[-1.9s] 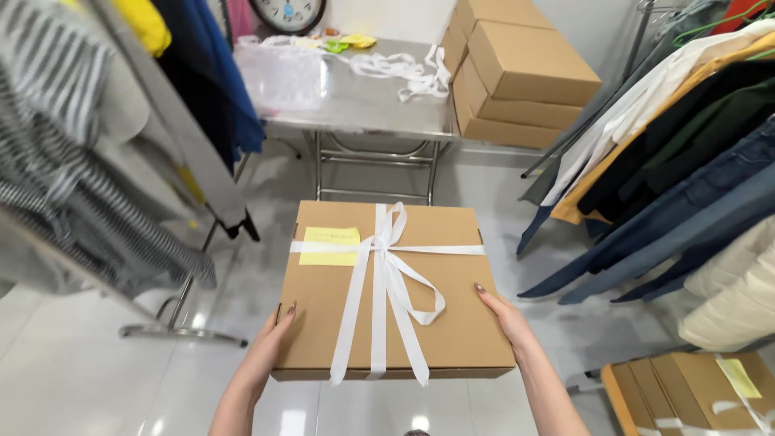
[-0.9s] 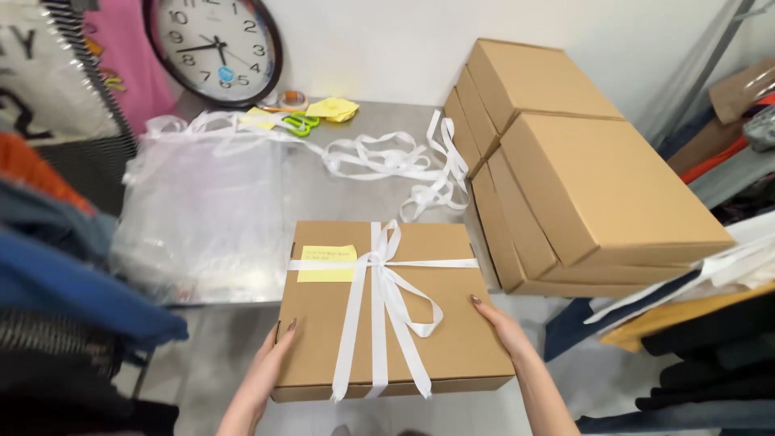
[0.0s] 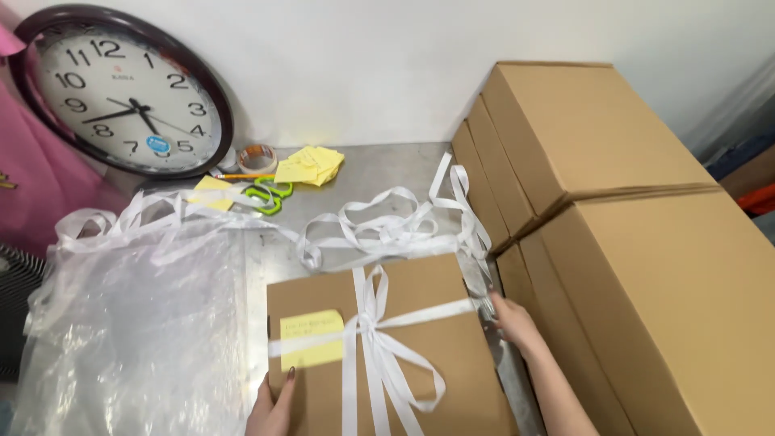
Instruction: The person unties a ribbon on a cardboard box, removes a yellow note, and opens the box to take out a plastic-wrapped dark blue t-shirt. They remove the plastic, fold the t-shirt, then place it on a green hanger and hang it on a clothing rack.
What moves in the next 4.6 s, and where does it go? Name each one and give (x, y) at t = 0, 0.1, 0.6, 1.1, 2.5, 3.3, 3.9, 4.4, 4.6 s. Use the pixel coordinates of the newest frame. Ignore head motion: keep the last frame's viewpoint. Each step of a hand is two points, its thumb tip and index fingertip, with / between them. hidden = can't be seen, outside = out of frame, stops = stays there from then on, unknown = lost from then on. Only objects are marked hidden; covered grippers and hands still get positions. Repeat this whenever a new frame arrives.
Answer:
brown cardboard box with hinged lid: (381, 357) (380, 354) (378, 301) (378, 301) (378, 301) (378, 301) (379, 307) (384, 300) (383, 279)
long white gift ribbon: (367, 327) (366, 330) (379, 309) (379, 309) (379, 309) (379, 309) (375, 291) (372, 257) (369, 239)
yellow handwritten note: (311, 339) (312, 341) (319, 308) (319, 308) (319, 308) (319, 308) (317, 293) (320, 262) (321, 244)
tangled loose white ribbon: (394, 226) (394, 226) (377, 219) (333, 220) (221, 177) (217, 187) stops
left hand: (292, 370)/(272, 372) (288, 341)/(262, 340) (263, 241)/(259, 251) (261, 240)/(256, 240) (227, 187)/(178, 163) (233, 227)/(230, 231) (254, 303)/(256, 304) (293, 289)/(293, 295) (301, 272)/(292, 275)
right hand: (491, 291)/(490, 304) (481, 270)/(480, 286) (382, 192)/(405, 190) (304, 231)/(305, 221) (313, 182)/(316, 175) (265, 156)/(279, 170) (417, 234)/(436, 215) (437, 262)/(468, 254) (429, 235)/(457, 218)

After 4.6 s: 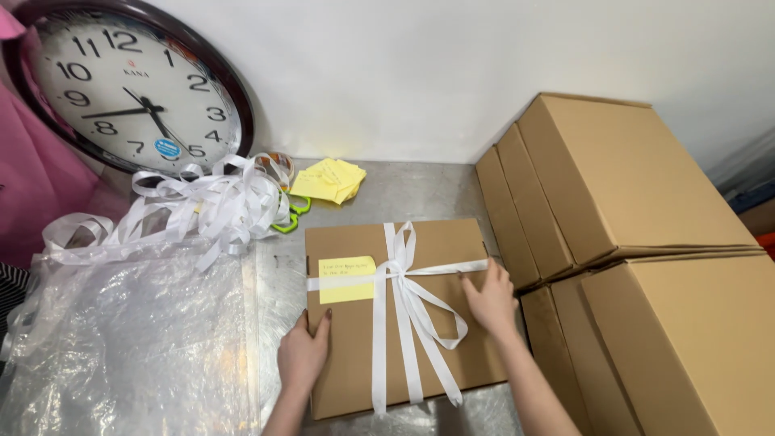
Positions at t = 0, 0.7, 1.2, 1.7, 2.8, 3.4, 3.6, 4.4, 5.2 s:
yellow handwritten note: (346, 279) (347, 277) (339, 222) (325, 206) (326, 176) stops
left hand: (327, 313)/(312, 311) (332, 302)/(310, 275) (321, 287)/(305, 271) (327, 216)/(327, 225) (347, 276)/(342, 288) (376, 301)/(375, 306) (379, 297)/(371, 300) (353, 295)/(338, 310) (57, 248)/(69, 239)
right hand: (464, 277)/(492, 259) (361, 255)/(371, 258) (370, 210)/(374, 218) (374, 214)/(371, 201) (446, 272)/(443, 271) (429, 327)/(428, 320) (441, 328)/(446, 332) (441, 341)/(445, 347) (447, 348)/(448, 353)

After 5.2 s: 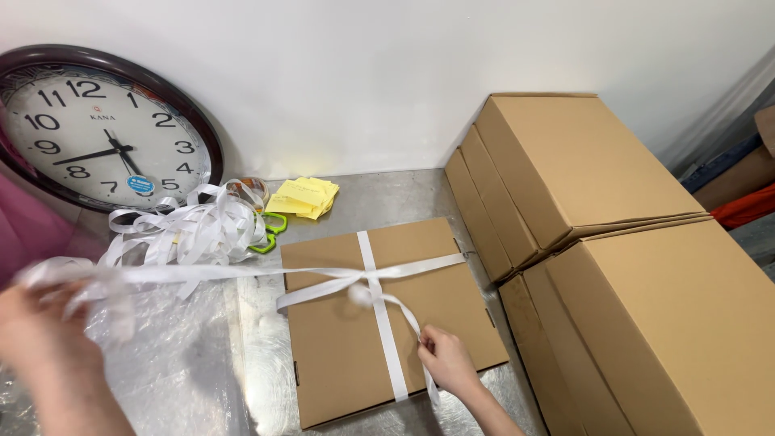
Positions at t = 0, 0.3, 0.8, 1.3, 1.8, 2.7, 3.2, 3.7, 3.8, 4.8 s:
long white gift ribbon: (367, 277) (362, 283) (367, 282) (362, 294) (359, 265) (368, 291) (381, 291) (382, 287) (381, 287) (375, 303)
left hand: (29, 289)/(41, 280) (290, 303)/(281, 295) (322, 295)/(312, 283) (324, 298)/(313, 287) (317, 297)/(313, 301) (131, 351)/(91, 359) (319, 306)/(289, 292) stops
right hand: (426, 347)/(427, 351) (391, 419)/(380, 418) (391, 310)/(391, 285) (375, 302)/(379, 306) (436, 188)/(434, 185) (462, 141)/(465, 123) (396, 284)/(402, 279) (418, 272)/(418, 267) (400, 283)/(398, 273) (473, 235)/(492, 225)

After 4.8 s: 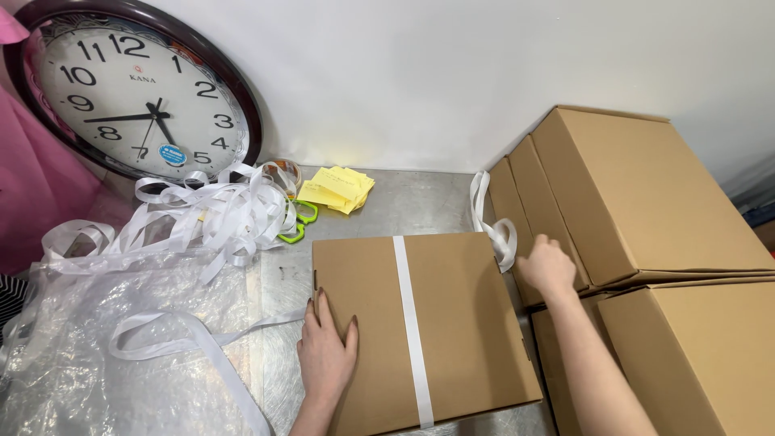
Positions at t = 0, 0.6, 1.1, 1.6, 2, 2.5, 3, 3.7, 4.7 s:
long white gift ribbon: (411, 321) (407, 312) (426, 319) (544, 273) (681, 218) (543, 309) stops
left hand: (352, 321)/(319, 293) (352, 321)/(319, 293) (353, 322)/(321, 294) (351, 321)/(318, 295) (352, 322)/(318, 293) (351, 320)/(317, 292) (351, 322)/(319, 293) (348, 326)/(317, 297) (339, 385)/(314, 349)
right hand: (518, 257)/(540, 249) (400, 305)/(409, 301) (419, 328)/(414, 334) (548, 279)/(540, 291) (680, 211)/(671, 213) (525, 335)/(533, 328) (542, 381)/(538, 420) (555, 402)/(520, 415) (518, 372)/(531, 363)

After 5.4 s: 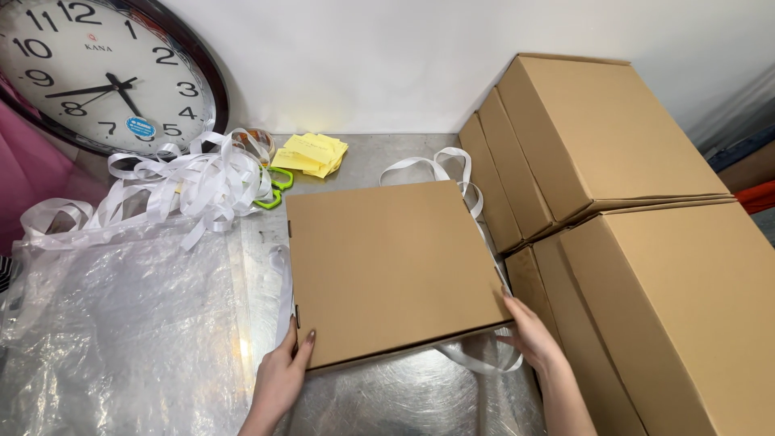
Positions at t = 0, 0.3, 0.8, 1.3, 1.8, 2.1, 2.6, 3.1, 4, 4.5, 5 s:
brown cardboard box with hinged lid: (392, 271) (398, 263) (406, 249) (435, 189) (360, 213) (345, 267) (335, 272) (357, 257) (366, 254) (368, 253) (373, 273)
left hand: (310, 334)/(293, 317) (313, 319)/(292, 294) (333, 311)/(304, 285) (362, 301)/(351, 290) (313, 283)/(325, 274) (198, 319)/(244, 303) (266, 321)/(240, 301) (277, 279)/(254, 274) (290, 325)/(273, 312) (281, 314)/(258, 314) (283, 329)/(271, 348)
right hand: (504, 297)/(493, 294) (517, 275)/(510, 265) (509, 247)/(514, 252) (534, 140)/(574, 125) (359, 279)/(364, 185) (291, 394)/(257, 334) (423, 267)/(438, 227) (457, 270)/(470, 260) (463, 289)/(472, 285) (471, 290)/(476, 284) (463, 305)/(469, 309)

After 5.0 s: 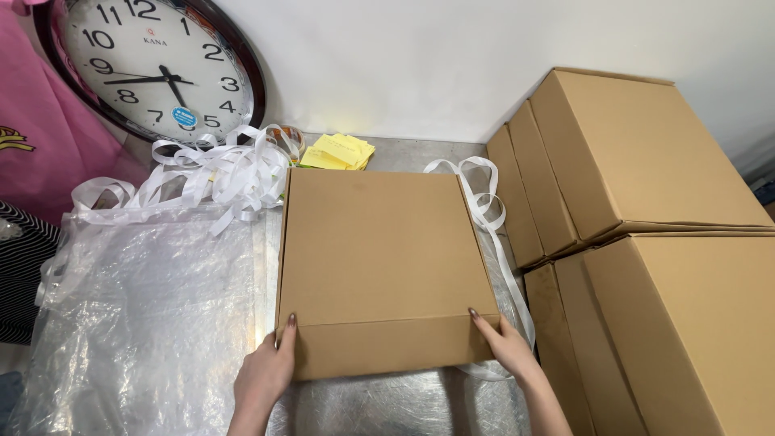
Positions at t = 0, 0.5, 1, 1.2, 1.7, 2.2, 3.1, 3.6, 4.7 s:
brown cardboard box with hinged lid: (385, 271) (396, 255) (398, 212) (395, 188) (384, 165) (419, 163) (425, 162) stops
plastic-wrapped dark blue t-shirt: hidden hidden (403, 232) (403, 232) (403, 232) (403, 232) (431, 219) (430, 238) (212, 341)
left hand: (293, 317)/(280, 334) (265, 271)/(261, 317) (294, 168)/(278, 148) (300, 136)/(287, 123) (291, 136)/(290, 144) (329, 132)/(327, 143) (385, 210)/(365, 217) (382, 221)/(384, 224) (103, 330)/(104, 344)
right hand: (473, 312)/(479, 318) (559, 267)/(536, 258) (480, 177)/(525, 144) (480, 143)/(523, 107) (483, 127)/(480, 128) (523, 112)/(521, 130) (462, 201)/(485, 194) (459, 208)/(471, 216) (251, 287)/(270, 293)

